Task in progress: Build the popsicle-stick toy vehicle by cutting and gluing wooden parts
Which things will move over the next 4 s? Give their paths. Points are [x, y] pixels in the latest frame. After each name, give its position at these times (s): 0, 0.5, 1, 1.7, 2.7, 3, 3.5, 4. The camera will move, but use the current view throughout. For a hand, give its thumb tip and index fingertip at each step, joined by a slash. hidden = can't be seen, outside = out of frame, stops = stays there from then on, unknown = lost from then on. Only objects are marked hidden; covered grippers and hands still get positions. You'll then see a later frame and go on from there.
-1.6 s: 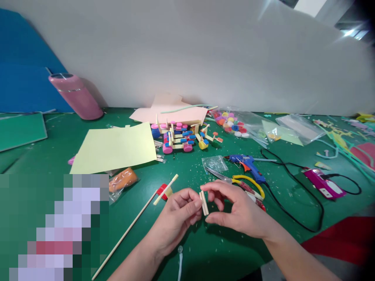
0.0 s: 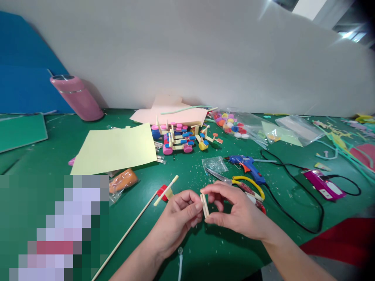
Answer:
short wooden stick bundle: [204, 205] [205, 206] [204, 206] [202, 202] [175, 217] [176, 211] [178, 210] [181, 206]
popsicle-stick vehicle with red wheels: [169, 194] [169, 194] [169, 194] [169, 194] [169, 194] [169, 194] [183, 206] [184, 210]
left hand: [204, 203]/[201, 210] [205, 202]/[200, 210] [204, 202]/[201, 210] [201, 200]/[197, 207] [173, 226]/[178, 224] [180, 218]/[178, 217] [181, 213]/[180, 213] [183, 209]/[183, 210]
right hand: [207, 220]/[200, 196] [206, 219]/[201, 195] [207, 220]/[201, 195] [205, 218]/[198, 191] [213, 185]/[209, 181] [207, 199]/[203, 194] [197, 230]/[202, 221] [193, 234]/[199, 225]

